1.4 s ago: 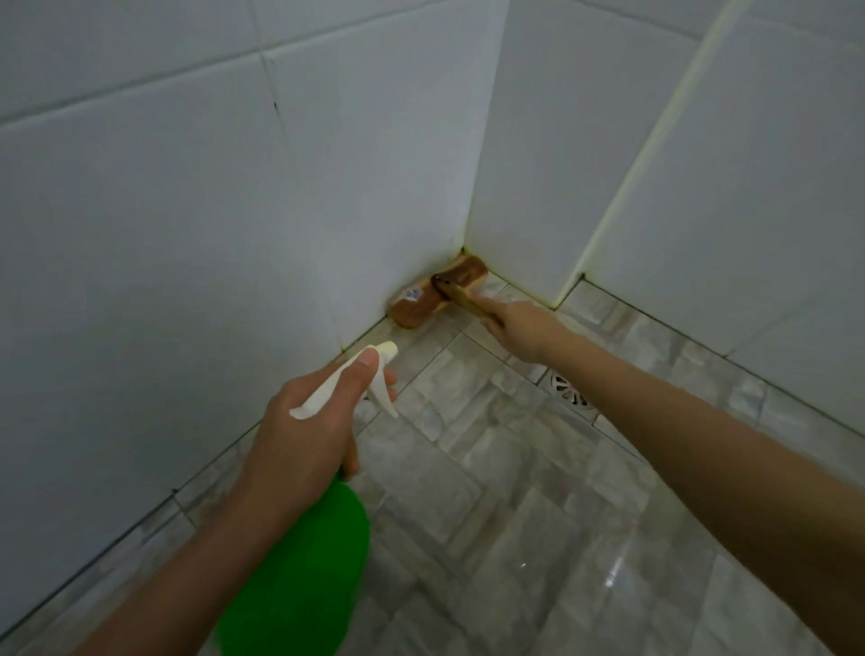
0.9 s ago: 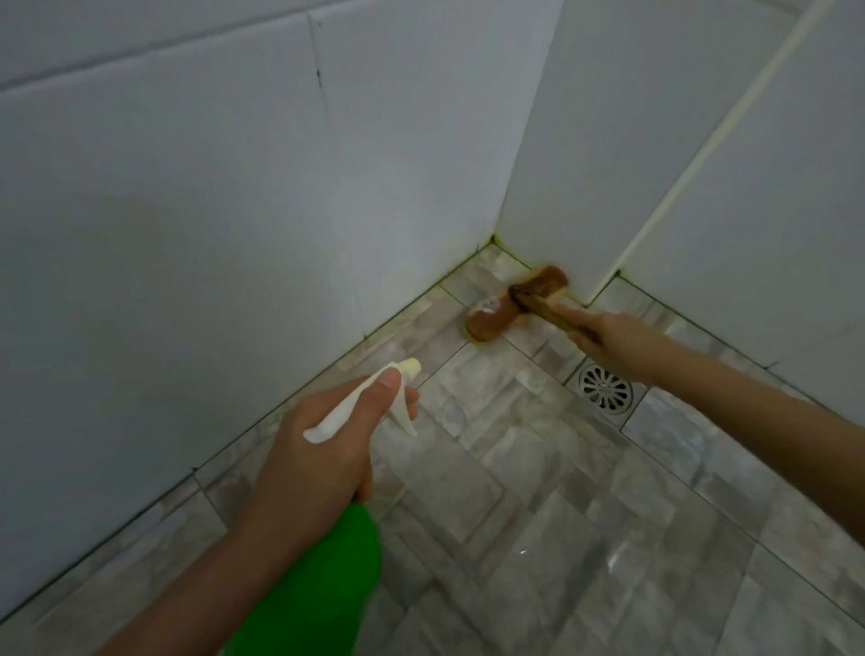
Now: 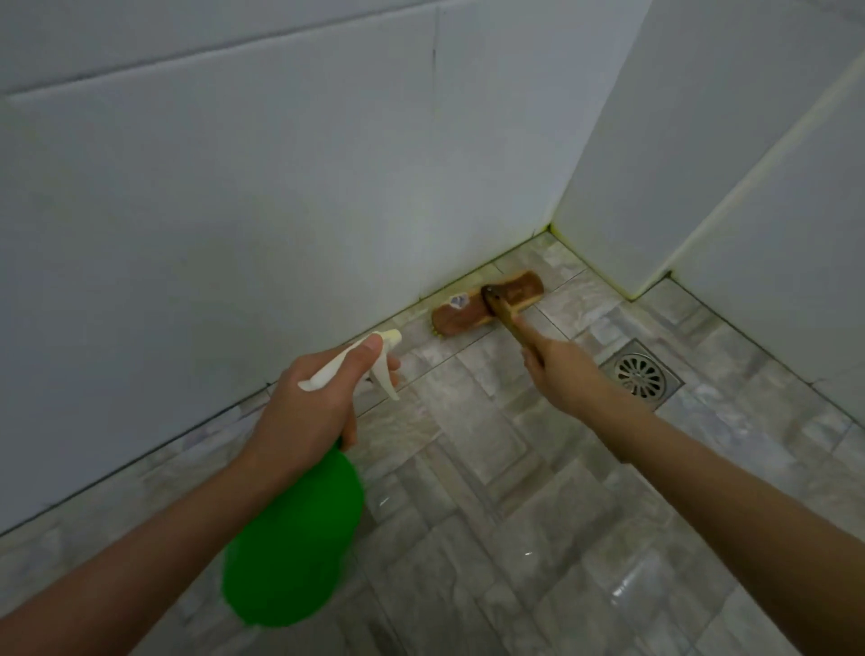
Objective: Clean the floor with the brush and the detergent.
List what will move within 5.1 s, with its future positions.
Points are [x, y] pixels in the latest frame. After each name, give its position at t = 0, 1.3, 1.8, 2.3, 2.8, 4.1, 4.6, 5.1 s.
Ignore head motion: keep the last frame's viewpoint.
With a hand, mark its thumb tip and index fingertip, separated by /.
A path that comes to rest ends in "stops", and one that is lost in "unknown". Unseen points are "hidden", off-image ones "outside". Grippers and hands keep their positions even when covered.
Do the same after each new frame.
green spray bottle: [300, 514] outside outside outside outside [414, 634] [432, 573] [564, 435]
wooden scrub brush: [499, 306] [398, 404] [468, 434] [576, 448] [632, 527] [682, 382] [696, 404] outside
left hand: [368, 329]/[403, 359] [271, 445]/[314, 467] [323, 467]/[355, 501] [426, 468]/[447, 500] [512, 477]/[518, 503] [560, 466]/[568, 494] [552, 413]/[569, 453] [667, 222]/[716, 257]
right hand: [526, 348]/[511, 309] [447, 450]/[420, 404] [513, 494]/[493, 438] [605, 511]/[588, 447] [659, 616]/[652, 534] [698, 416]/[681, 362] [707, 449]/[703, 407] outside

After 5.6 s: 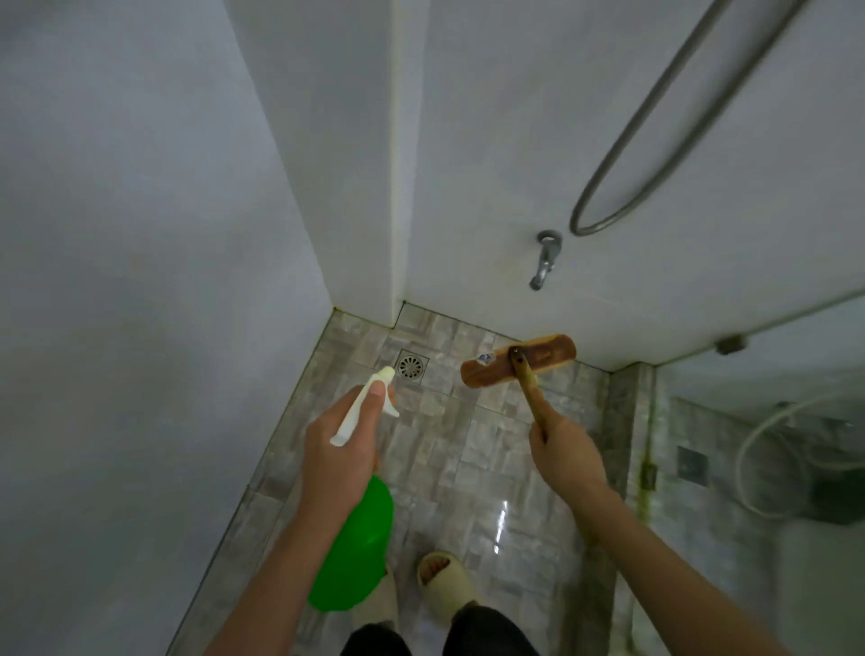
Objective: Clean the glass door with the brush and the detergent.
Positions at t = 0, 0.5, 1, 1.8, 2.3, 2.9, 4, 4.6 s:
wooden scrub brush: [523, 371] outside hidden hidden hidden hidden hidden hidden
right hand: [536, 423]/[536, 366] outside unknown

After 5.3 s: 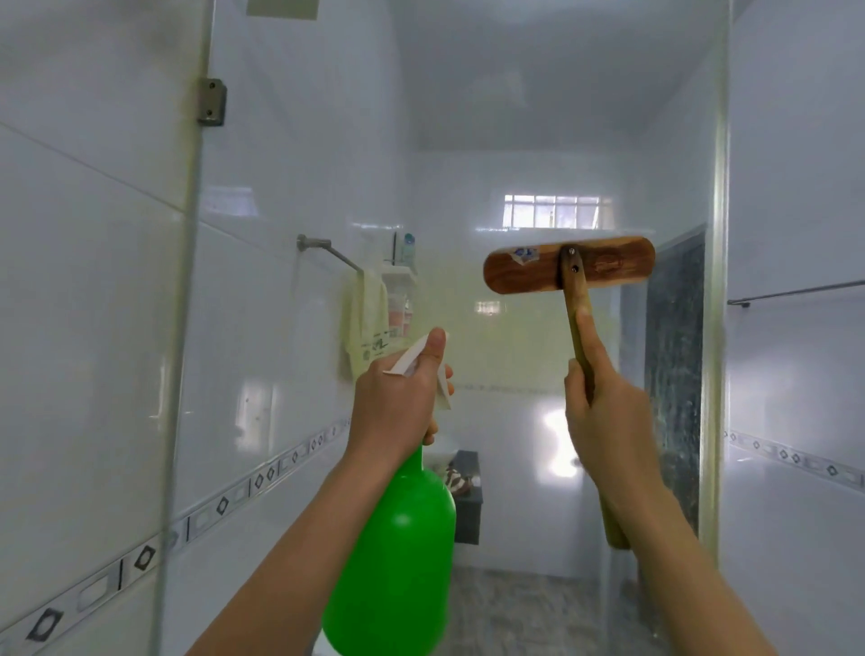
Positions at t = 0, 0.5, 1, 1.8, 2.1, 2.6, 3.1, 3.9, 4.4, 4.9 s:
green spray bottle: [397, 534] [356, 541] [344, 555] [368, 552] [375, 558] [340, 551] [255, 560] [143, 573] [120, 583] [88, 592]
wooden scrub brush: [574, 284] [560, 361] [561, 408] [640, 394] [667, 310] [557, 302] [476, 389] [362, 345] [346, 406] [330, 383]
left hand: [434, 326]/[451, 374] [390, 332]/[414, 374] [380, 341]/[409, 381] [395, 343]/[425, 383] [398, 333]/[431, 379] [367, 334]/[399, 374] [289, 341]/[321, 390] [169, 330]/[218, 364] [141, 333]/[195, 365] [116, 348]/[178, 379]
right hand: [572, 365]/[591, 302] [544, 447]/[570, 385] [546, 498]/[571, 434] [617, 475]/[630, 433] [660, 387]/[683, 327] [553, 388]/[568, 335] [461, 475]/[482, 425] [362, 444]/[372, 377] [349, 504]/[349, 436] [332, 487]/[335, 413]

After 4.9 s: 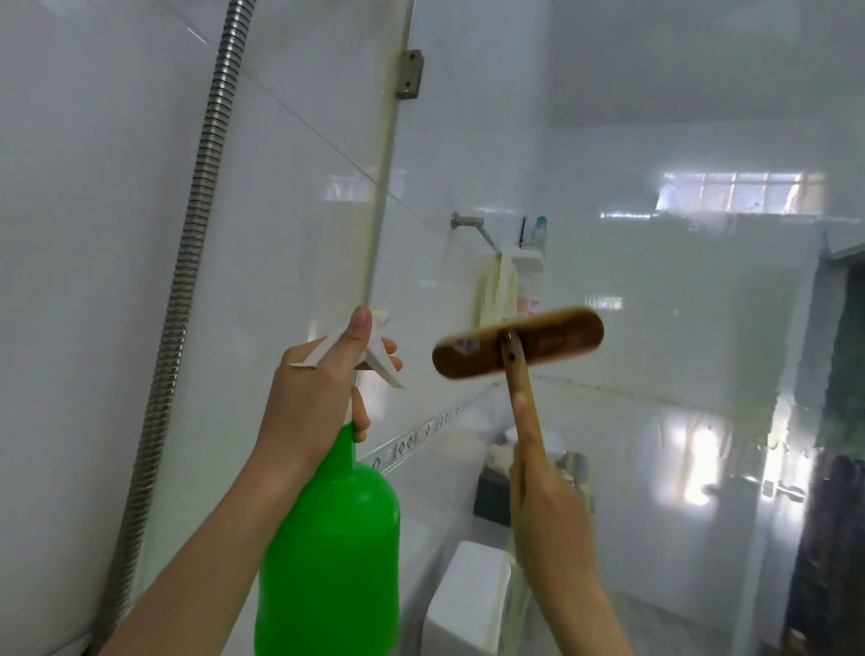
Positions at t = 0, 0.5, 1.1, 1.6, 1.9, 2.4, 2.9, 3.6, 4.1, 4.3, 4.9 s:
green spray bottle: [333, 530] [308, 519] [342, 612] outside outside outside outside outside outside outside outside
wooden scrub brush: [515, 364] [494, 385] [550, 357] [624, 404] [656, 428] [701, 416] [795, 421] outside outside outside [806, 595]
left hand: [360, 306]/[396, 342] [340, 313]/[378, 355] [381, 386]/[417, 420] [465, 481]/[477, 552] [496, 533]/[513, 586] [529, 545]/[537, 620] [575, 559]/[599, 597] [654, 571]/[687, 613] [701, 577]/[732, 622] [688, 569]/[718, 607] [586, 565]/[615, 611]
right hand: [508, 473]/[522, 397] [498, 463]/[506, 407] [537, 447]/[562, 388] [607, 469]/[587, 494] [652, 492]/[634, 539] [689, 486]/[679, 541] [779, 489]/[772, 558] outside outside outside outside

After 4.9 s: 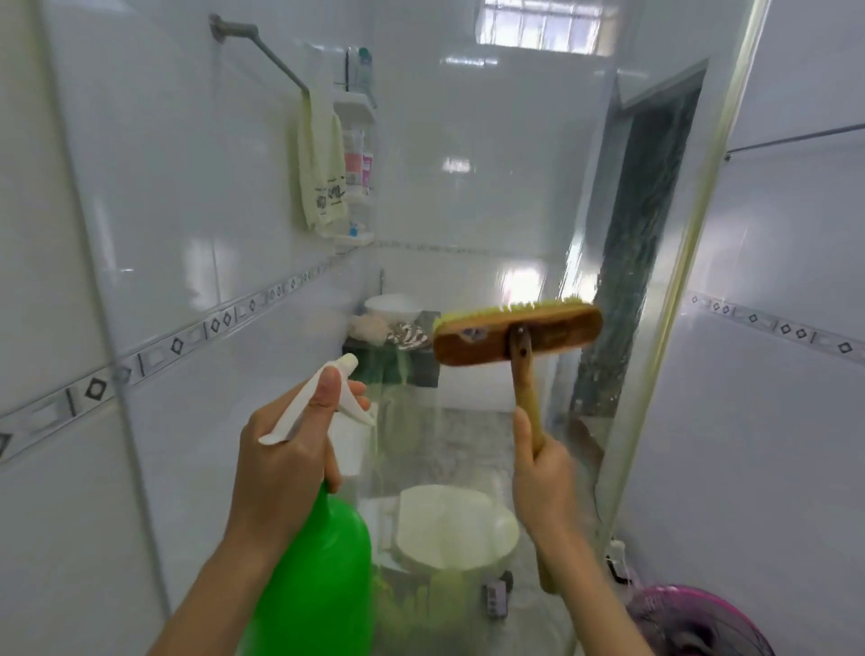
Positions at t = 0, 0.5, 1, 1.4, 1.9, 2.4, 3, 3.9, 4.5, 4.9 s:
green spray bottle: [316, 557] [219, 589] [160, 587] [106, 588] [13, 623] outside [187, 587] [291, 636] [316, 502] [348, 456]
wooden scrub brush: [522, 356] [444, 437] [409, 447] [359, 434] [272, 430] [270, 411] [400, 281] [523, 294] [545, 268] [628, 155]
left hand: [327, 368]/[366, 400] [220, 395]/[273, 431] [141, 408]/[204, 425] [77, 402]/[145, 412] outside/[78, 435] outside/[54, 451] [169, 391]/[226, 414] [335, 445]/[346, 488] [319, 308]/[363, 337] [354, 268]/[400, 294]
right hand: [514, 413]/[516, 466] [450, 491]/[457, 523] [408, 503]/[419, 536] [355, 491]/[365, 528] [270, 484]/[283, 518] [274, 466]/[291, 504] [396, 345]/[402, 391] [510, 352]/[507, 405] [527, 330]/[525, 384] [607, 209]/[607, 281]

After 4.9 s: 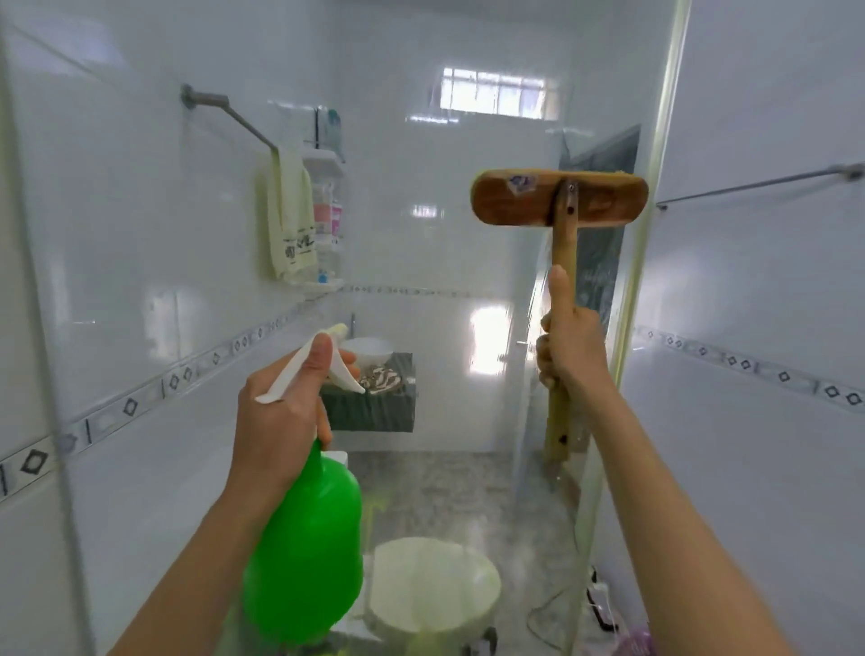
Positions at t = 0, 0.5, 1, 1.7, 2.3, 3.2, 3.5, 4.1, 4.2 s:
green spray bottle: [308, 525] [317, 514] [309, 607] outside outside outside outside outside outside
wooden scrub brush: [566, 220] [589, 162] [579, 318] [537, 463] [532, 400] [459, 509] [411, 482] [444, 613] [432, 589]
left hand: [316, 331]/[362, 353] [324, 327]/[373, 353] [325, 420]/[364, 447] [334, 518]/[380, 536] [336, 579]/[371, 589] [273, 613]/[312, 605] [268, 636]/[298, 622] outside outside
right hand: [553, 267]/[558, 332] [578, 208]/[576, 279] [563, 360]/[552, 417] [541, 519]/[542, 571] [532, 475]/[559, 425] [469, 579]/[480, 588] [419, 552]/[432, 549] [446, 653]/[457, 636] [436, 625]/[446, 612]

